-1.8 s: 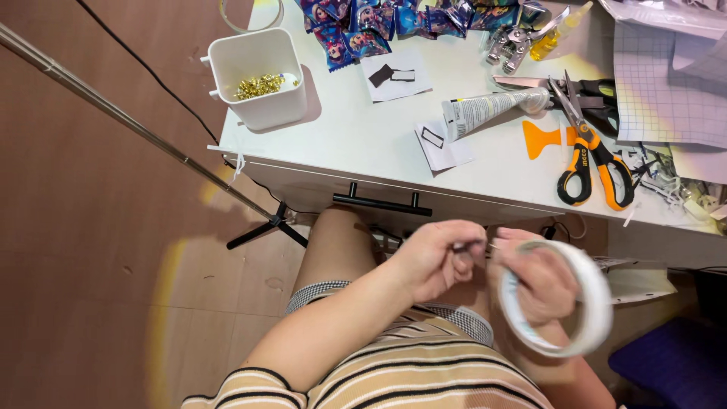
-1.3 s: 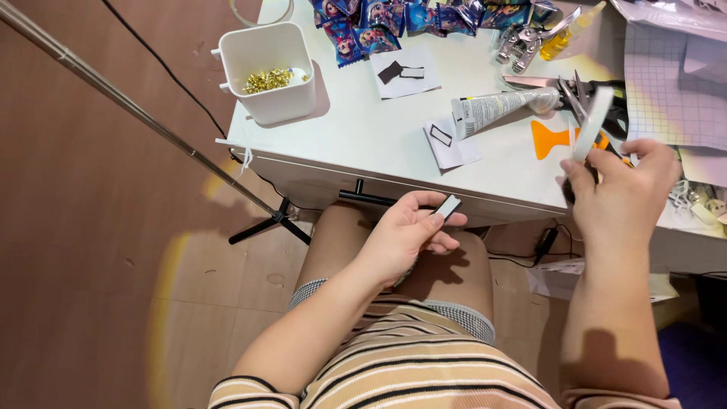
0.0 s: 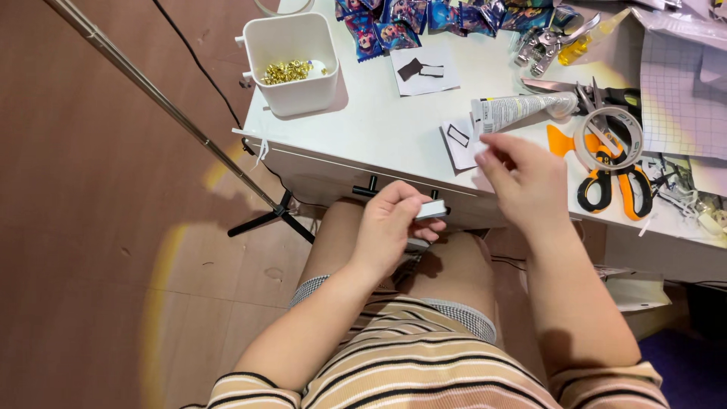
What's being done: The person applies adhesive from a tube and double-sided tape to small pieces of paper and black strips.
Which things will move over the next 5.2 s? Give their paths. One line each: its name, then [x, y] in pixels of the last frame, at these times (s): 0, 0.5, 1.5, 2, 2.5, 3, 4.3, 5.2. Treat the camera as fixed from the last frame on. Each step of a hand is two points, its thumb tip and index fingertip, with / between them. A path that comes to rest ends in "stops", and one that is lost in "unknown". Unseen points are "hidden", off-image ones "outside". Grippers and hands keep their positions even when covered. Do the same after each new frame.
small black strip: [431, 210] [386, 216] hidden hidden hidden hidden [445, 239] hidden
black strip with white tape: [458, 135] [451, 135] [460, 213] [466, 220] [470, 227] [471, 232] [500, 227] [515, 212]
left hand: [419, 199]/[422, 206] [394, 184]/[390, 190] [443, 213]/[448, 214] [455, 226]/[461, 225] [461, 234]/[466, 231] [468, 237]/[467, 239] [464, 235]/[466, 235] [513, 234]/[506, 225]
right hand: [484, 156]/[484, 138] [457, 142]/[450, 113] [463, 212]/[470, 194] [469, 227]/[468, 223] [472, 234]/[471, 234] [475, 236]/[475, 236] [516, 224]/[516, 224] [521, 213]/[522, 210]

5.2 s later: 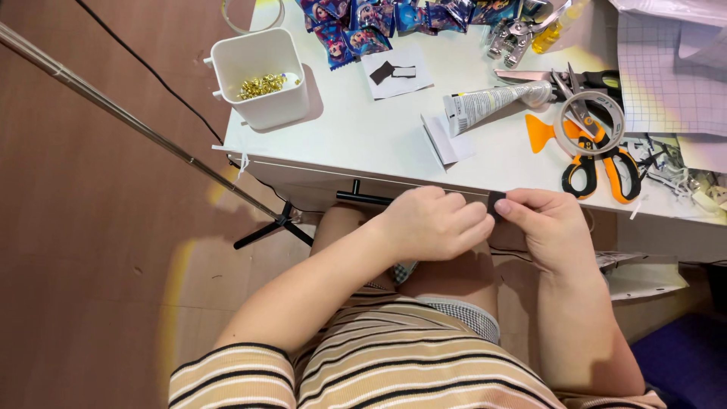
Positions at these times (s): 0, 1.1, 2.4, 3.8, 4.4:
small white paper sheet: [448, 141] [426, 148] [418, 152] [401, 152] [429, 148]
black strip with white tape: [496, 204] [440, 145] [429, 145] [404, 155] [443, 142]
left hand: [485, 227]/[478, 218] [413, 150]/[419, 138] [410, 150]/[413, 144] [375, 106]/[394, 73] [410, 149]/[410, 146]
right hand: [503, 204]/[504, 201] [454, 144]/[449, 133] [443, 150]/[437, 138] [420, 152]/[413, 140] [462, 144]/[458, 135]

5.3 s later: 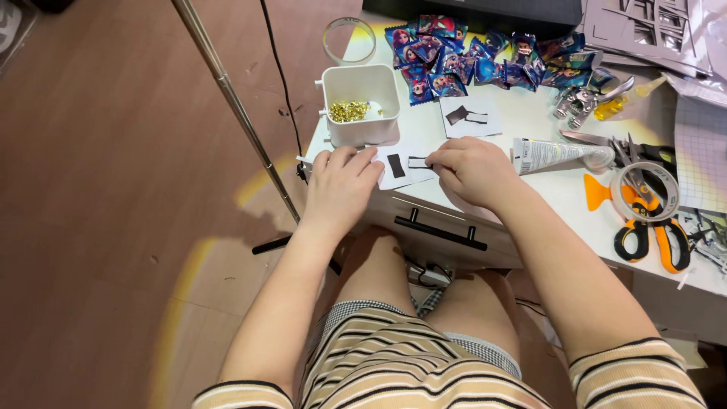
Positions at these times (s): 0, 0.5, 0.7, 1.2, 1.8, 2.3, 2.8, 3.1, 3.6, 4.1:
small white paper sheet: [404, 167] [379, 169] [374, 166] [361, 162] [375, 149] stops
small white paper sheet: [470, 116] [470, 116] [470, 116] [470, 116] [454, 120] [459, 121] [457, 183] [459, 187] [473, 180] [473, 180]
small black strip: [396, 166] [390, 163] [383, 158] [370, 142] stops
black strip with white tape: [419, 162] hidden hidden hidden [393, 143] stops
small black strip: [457, 115] [457, 115] [457, 115] [457, 115] [453, 118] [457, 116] [449, 173] stops
black strip with white tape: [477, 117] [477, 117] [477, 117] [477, 117] hidden hidden hidden [463, 182] [496, 199] [491, 235]
white tub of gold eyelets: [361, 105] [362, 102] [365, 97] [355, 88] stops
left hand: [371, 167]/[375, 168] [348, 128]/[356, 105] [345, 117]/[356, 115] [333, 112]/[347, 111] [353, 128]/[356, 104] [409, 198]/[416, 187] [441, 182]/[437, 172] [438, 176]/[437, 171] [468, 194]/[467, 186] [480, 240]/[482, 238]
right hand: [439, 165]/[431, 161] [404, 180]/[392, 170] [396, 180]/[385, 169] [382, 166]/[366, 148] [469, 123]/[453, 112] [472, 118]/[465, 106] [456, 178]/[449, 167] [467, 185]/[458, 165] [505, 196]/[510, 181] [499, 227]/[506, 215]

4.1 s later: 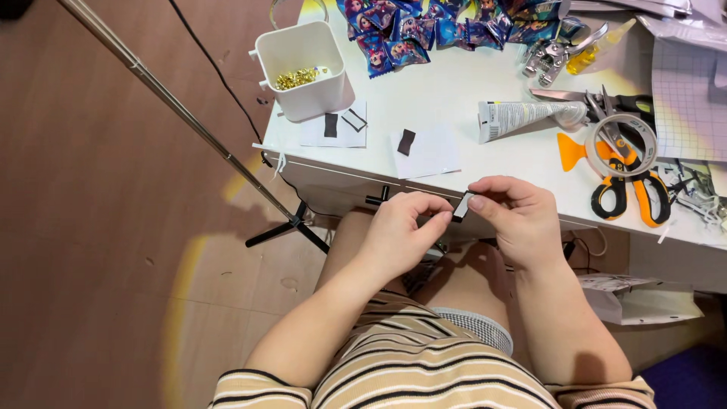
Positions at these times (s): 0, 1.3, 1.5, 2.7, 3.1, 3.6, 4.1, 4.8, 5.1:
black strip with white tape: [462, 207] [461, 221] [462, 208] [465, 218] [466, 224] [472, 226] [468, 216] [463, 224] [463, 225]
left hand: [448, 214]/[450, 211] [452, 222]/[451, 222] [449, 220]/[447, 221] [459, 227]/[460, 226] [460, 234]/[460, 234] [460, 237]/[453, 231] [450, 224]/[457, 224] [453, 230]/[457, 231] [455, 231]/[457, 234]
right hand: [470, 198]/[477, 185] [464, 219]/[464, 218] [464, 216]/[469, 206] [471, 225]/[472, 222] [476, 227]/[474, 231] [471, 233]/[485, 210] [469, 219]/[475, 217] [467, 229]/[467, 227] [466, 230]/[467, 229]

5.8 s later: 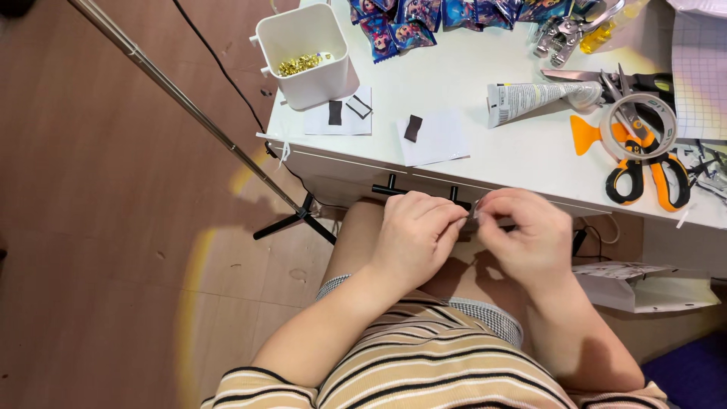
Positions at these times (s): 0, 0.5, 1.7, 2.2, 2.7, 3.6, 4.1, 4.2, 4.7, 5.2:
small white paper sheet: [434, 137] [434, 137] [433, 149] [430, 149] [430, 150] [441, 151] [438, 146] [438, 147] [425, 147] [420, 100]
small black strip: [413, 128] [413, 128] [414, 128] [413, 126] [415, 123] [428, 144] [428, 144] [428, 144] [420, 148] [417, 103]
black strip with white tape: [475, 211] [481, 196] [432, 144] [431, 146] [430, 148] [434, 133] [449, 141] [448, 140] [436, 138] [428, 80]
left hand: [461, 217]/[463, 217] [457, 198]/[457, 203] [413, 139]/[410, 127] [413, 134]/[409, 141] [418, 133]/[411, 137] [420, 117]/[419, 119] [412, 142]/[405, 123] [412, 143]/[409, 123] [388, 148]/[395, 123] [337, 114]/[332, 92]
right hand: [482, 209]/[484, 212] [508, 190]/[500, 194] [435, 134]/[440, 132] [436, 141]/[430, 126] [431, 151]/[428, 134] [455, 133]/[445, 121] [463, 141]/[459, 133] [461, 142]/[458, 131] [445, 141]/[447, 125] [435, 76]/[430, 55]

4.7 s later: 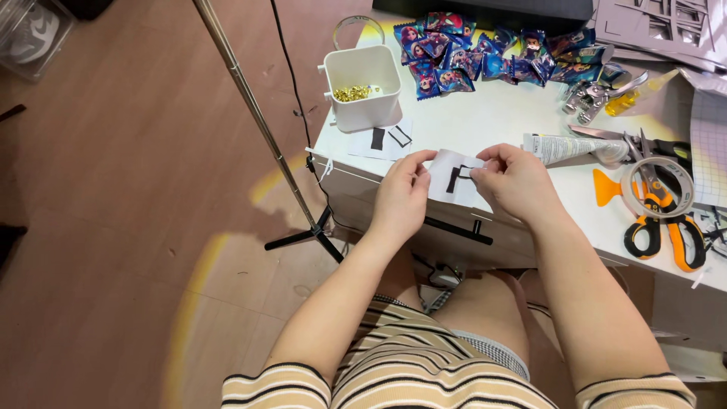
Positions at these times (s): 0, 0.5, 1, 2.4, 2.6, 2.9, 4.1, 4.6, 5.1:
small white paper sheet: [457, 180] [457, 137] [426, 111] [408, 115] stops
small black strip: [453, 180] [456, 139] [427, 113] hidden [400, 116] stops
black strip with white tape: [467, 173] [467, 120] [427, 93] hidden [399, 97] stops
tube of adhesive: [571, 149] [571, 149] [571, 149] [571, 149] [571, 149] [571, 149] [571, 149] [577, 152] [592, 155]
blue cartoon candy packet: [454, 81] [454, 81] [454, 81] [454, 81] [454, 81] [454, 81] hidden hidden [517, 81]
left hand: [424, 175]/[433, 154] [386, 139]/[385, 120] [355, 105]/[365, 106] [381, 123]/[396, 108] [471, 185]/[470, 175] [507, 192]/[515, 174] [473, 79]/[469, 75] [504, 80]/[486, 58] [505, 98]/[516, 66]
right hand: [475, 176]/[478, 162] [474, 117]/[472, 99] [430, 85]/[421, 75] [550, 123]/[547, 120] [609, 171]/[608, 167] [585, 160]/[596, 150] [559, 159]/[584, 138] [572, 170]/[574, 136] [594, 158]/[585, 140]

